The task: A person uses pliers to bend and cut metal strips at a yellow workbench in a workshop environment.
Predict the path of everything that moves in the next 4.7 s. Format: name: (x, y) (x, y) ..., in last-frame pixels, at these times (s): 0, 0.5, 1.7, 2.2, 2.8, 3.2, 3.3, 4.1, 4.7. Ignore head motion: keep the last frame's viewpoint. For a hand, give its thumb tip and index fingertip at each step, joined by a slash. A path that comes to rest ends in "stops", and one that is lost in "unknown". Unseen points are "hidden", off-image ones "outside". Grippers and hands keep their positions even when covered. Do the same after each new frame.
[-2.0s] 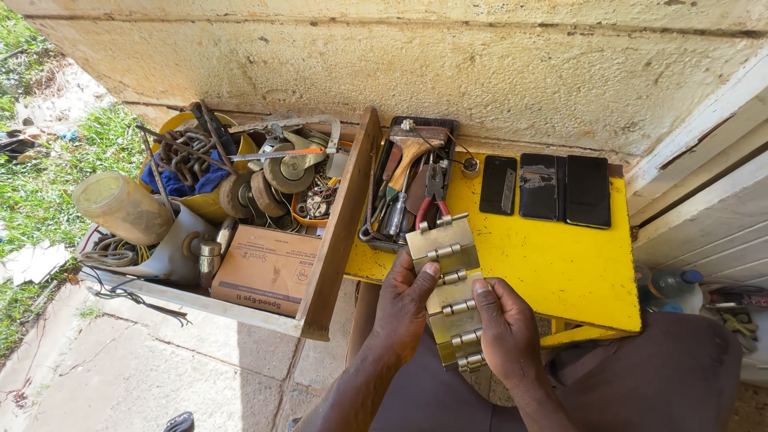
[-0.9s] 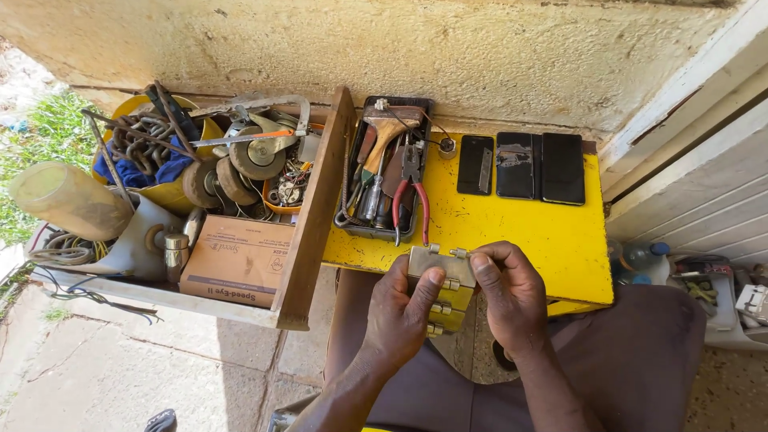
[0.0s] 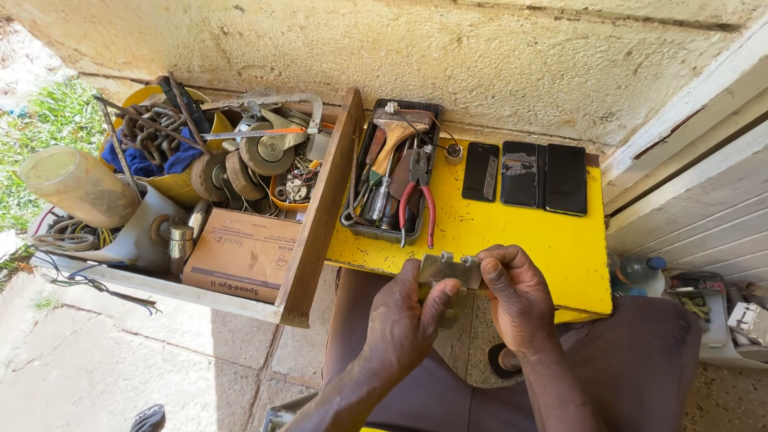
hinged metal plate chain strip: (454, 282) (438, 285) (428, 301) (420, 310) (406, 327) (403, 333) (403, 334) (398, 344) (387, 340)
left hand: (456, 286)/(436, 289) (449, 286)/(434, 283) (421, 275)/(412, 281) (420, 264)/(418, 284) (424, 267)/(420, 278) (425, 270)/(424, 282) (425, 270)/(425, 284) (412, 275)/(418, 283) (404, 273)/(407, 283)
right hand: (490, 268)/(483, 262) (484, 272)/(477, 261) (462, 286)/(463, 275) (457, 287)/(456, 278) (461, 289)/(450, 279) (460, 285)/(447, 279) (459, 284)/(448, 279) (456, 283)/(446, 280) (425, 227)/(435, 230)

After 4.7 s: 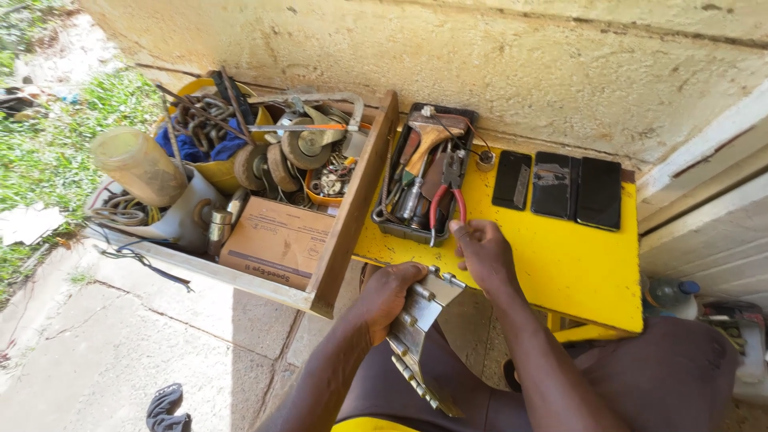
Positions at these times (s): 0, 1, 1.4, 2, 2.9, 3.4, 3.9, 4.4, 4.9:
hinged metal plate chain strip: (412, 332) (382, 302) (381, 307) (386, 310) (422, 303) (410, 314) (403, 328) (381, 343) (391, 379)
red-handled pliers: (450, 187) (538, 258) (467, 299) (452, 282) (462, 283) (469, 314) (463, 335) (448, 339) (438, 347)
left hand: (433, 269)/(434, 279) (397, 229)/(396, 253) (392, 230)/(388, 249) (390, 237)/(394, 255) (393, 248)/(398, 269) (406, 249)/(405, 269) (430, 259)/(423, 278) (415, 275)/(437, 266) (423, 335)/(433, 275)
right hand: (454, 227)/(463, 231) (509, 299)/(494, 286) (448, 330)/(446, 294) (440, 306)/(451, 270) (453, 320)/(445, 290) (497, 364)/(459, 345) (496, 380)/(461, 375) (476, 378)/(428, 365) (462, 395)/(416, 379)

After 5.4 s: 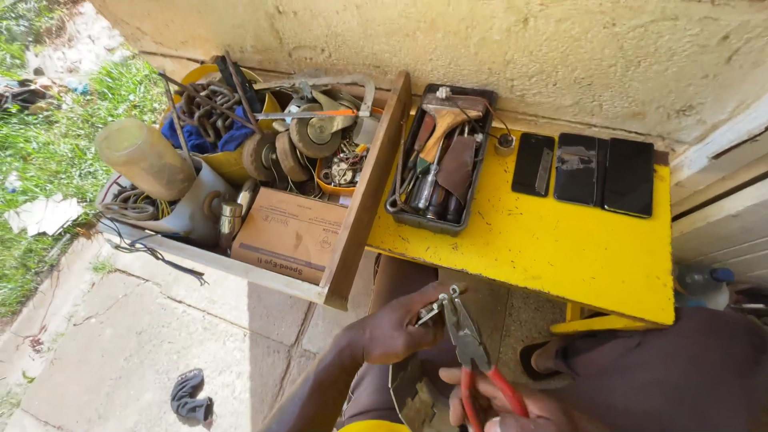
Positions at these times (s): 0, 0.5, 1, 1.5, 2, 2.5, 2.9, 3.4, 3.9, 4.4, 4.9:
hinged metal plate chain strip: (406, 378) (418, 377) (416, 377) (421, 378) (422, 382) (422, 383) (420, 373) (433, 369) (437, 372) (442, 377) (447, 377)
red-handled pliers: (473, 358) (479, 359) (457, 350) (466, 366) (473, 359) (467, 364) (456, 385) (478, 365) (471, 365) (472, 380) (482, 383)
left hand: (426, 333)/(466, 279) (456, 343)/(482, 283) (445, 326)/(476, 285) (449, 328)/(477, 284) (443, 333)/(483, 285) (446, 335)/(492, 296) (430, 329)/(471, 287) (447, 324)/(469, 285) (450, 323)/(471, 284) (458, 334)/(487, 307) (459, 339)/(490, 312)
right hand: (496, 395)/(448, 371) (511, 409)/(445, 382) (463, 400)/(442, 382) outside/(442, 407) (509, 391)/(441, 401) (482, 418)/(444, 395) (454, 412)/(442, 411) (479, 409)/(458, 364) (474, 413)/(473, 365) (477, 430)/(454, 419) outside/(475, 431)

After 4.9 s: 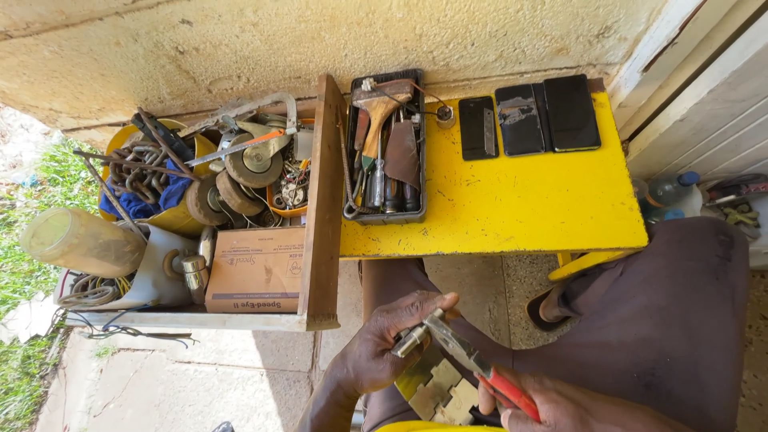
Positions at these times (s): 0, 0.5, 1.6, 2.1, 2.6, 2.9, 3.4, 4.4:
hinged metal plate chain strip: (430, 374) (435, 379) (443, 390) (446, 384) (447, 390) (446, 377) (446, 367) (455, 348)
red-handled pliers: (479, 364) (475, 357) (491, 382) (478, 380) (473, 376) (468, 333) (486, 321) (478, 329)
left hand: (433, 332)/(457, 297) (429, 347)/(448, 288) (451, 388)/(474, 323) (443, 367)/(461, 303) (459, 375)/(484, 323) (463, 332)/(477, 289) (449, 314)/(450, 291) (472, 295)/(460, 285)
right hand: (495, 416)/(484, 413) (487, 386)/(471, 384) (488, 414)/(495, 415) (476, 409)/(492, 413) (478, 411)/(486, 424) (471, 390)/(455, 373) (496, 374)/(476, 332) (484, 376)/(472, 352)

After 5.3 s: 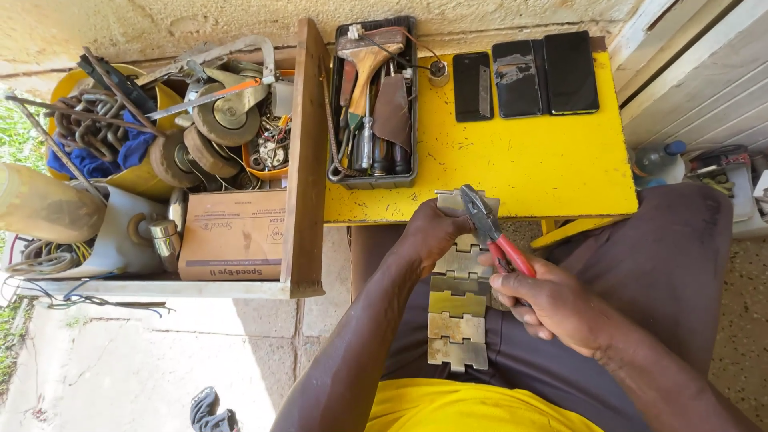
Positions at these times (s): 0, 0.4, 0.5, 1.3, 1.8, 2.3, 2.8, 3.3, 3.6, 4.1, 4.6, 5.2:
hinged metal plate chain strip: (460, 282) (458, 262) (465, 248) (479, 217) (480, 236) (500, 205) (507, 200) (496, 206) (493, 204) (491, 204) (507, 230) (514, 244)
red-handled pliers: (494, 238) (524, 232) (536, 237) (518, 242) (507, 242) (540, 235) (554, 226) (541, 226) (527, 226) (534, 219) (562, 200) (561, 207)
left hand: (487, 224)/(490, 210) (496, 202)/(507, 216) (500, 191)/(511, 199) (499, 210)/(484, 210) (492, 206)/(485, 195) (509, 212)/(495, 205) (510, 214)/(495, 199) (509, 211)/(496, 206) (510, 215)/(493, 216) (510, 220)/(497, 215) (513, 226)/(508, 221) (506, 222)/(503, 225)
right hand: (493, 283)/(485, 272) (521, 296)/(487, 268) (535, 300)/(490, 267) (517, 275)/(507, 255) (509, 270)/(498, 261) (546, 253)/(533, 259) (544, 252)/(543, 256) (547, 255)/(539, 249) (537, 263)/(530, 242) (534, 249)/(526, 234) (529, 240)/(543, 213) (529, 254)/(540, 215)

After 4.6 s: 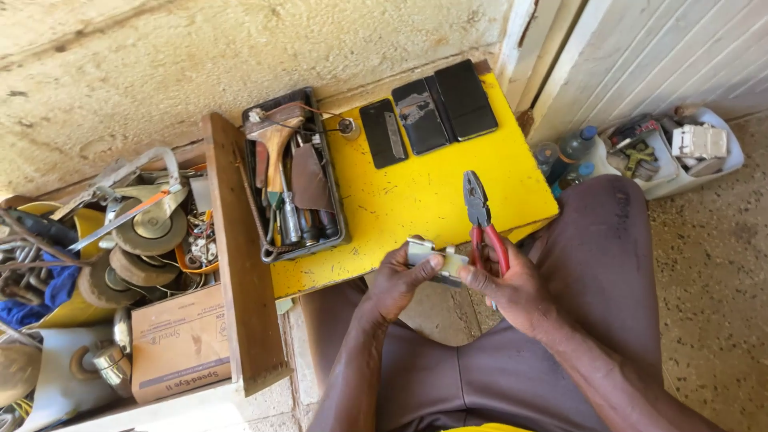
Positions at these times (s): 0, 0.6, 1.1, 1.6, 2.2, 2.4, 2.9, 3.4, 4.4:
hinged metal plate chain strip: (442, 264) (451, 276) (462, 258) (445, 267) (405, 268) (397, 244) (382, 246) (388, 252) (392, 249)
red-handled pliers: (482, 223) (484, 231) (500, 218) (477, 217) (482, 224) (485, 222) (483, 212) (475, 218) (479, 232)
left hand: (445, 259)/(442, 254) (437, 258)/(439, 258) (486, 299)/(432, 237) (449, 269)/(448, 237) (413, 198)/(434, 204) (430, 177)/(441, 210) (421, 184)/(416, 200) (404, 231)/(405, 199) (406, 233)/(412, 211)
right hand: (461, 271)/(471, 238) (466, 283)/(469, 241) (473, 266)/(480, 232) (480, 249)/(466, 233) (480, 263)/(480, 237) (481, 258)/(483, 235) (478, 249)/(481, 228) (469, 251)/(474, 232) (479, 261)/(478, 242)

